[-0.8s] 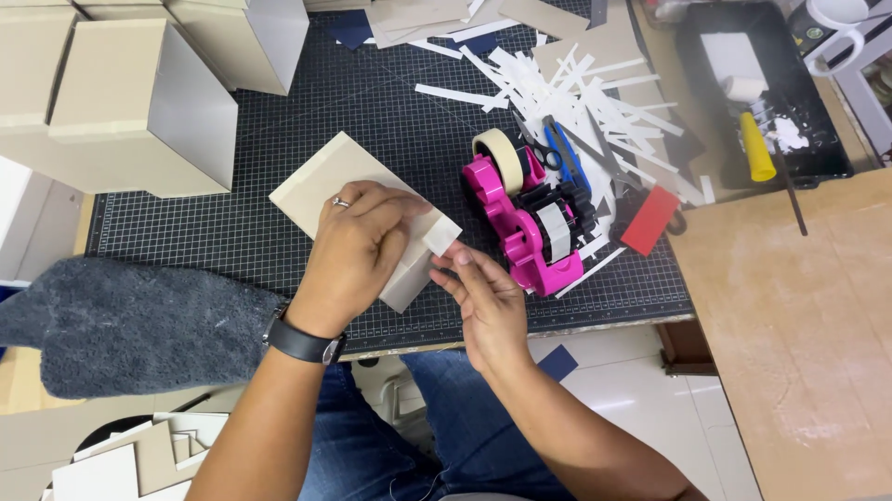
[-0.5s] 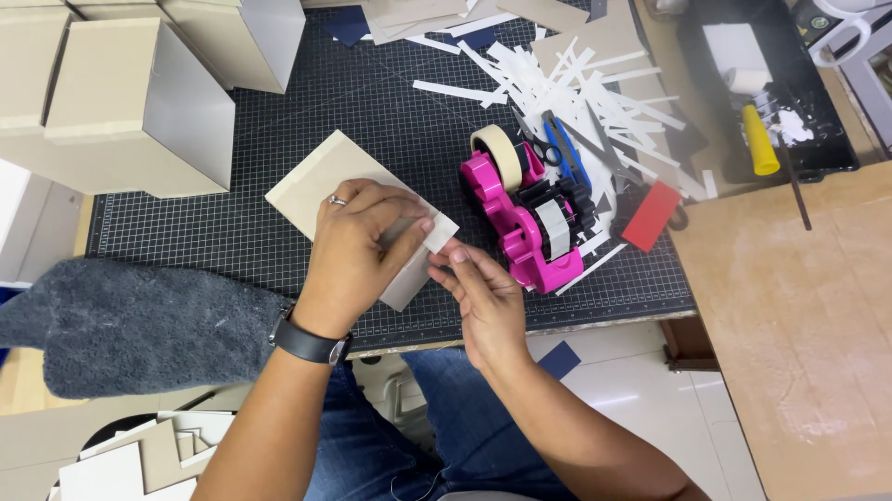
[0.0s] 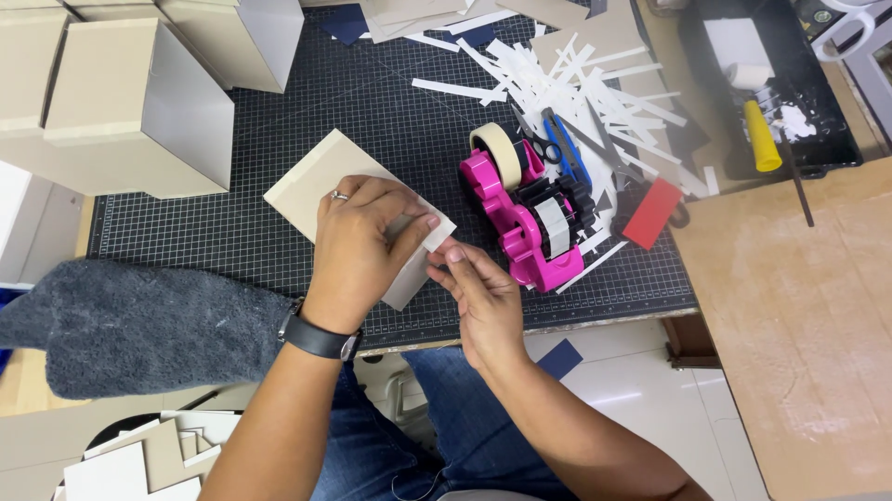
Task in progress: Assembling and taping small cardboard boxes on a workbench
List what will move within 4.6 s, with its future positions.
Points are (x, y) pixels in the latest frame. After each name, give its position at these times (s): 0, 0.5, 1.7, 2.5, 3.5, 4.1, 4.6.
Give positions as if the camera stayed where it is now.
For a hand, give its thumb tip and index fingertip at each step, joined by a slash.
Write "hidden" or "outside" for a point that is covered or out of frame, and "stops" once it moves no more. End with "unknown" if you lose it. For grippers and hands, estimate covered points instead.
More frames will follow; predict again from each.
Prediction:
short strip of masking tape: (553, 225) (553, 225) (553, 225) (554, 224) (415, 253) stops
left hand: (432, 219)/(424, 215) (422, 230)/(424, 223) (445, 253)/(425, 219) (388, 244)/(398, 233) (398, 239)/(395, 230) (409, 240)/(394, 229) (381, 251)/(396, 235)
right hand: (450, 254)/(441, 239) (452, 255)/(441, 240) (448, 228)/(441, 211) (565, 211)/(573, 208) (438, 278)/(430, 259) stops

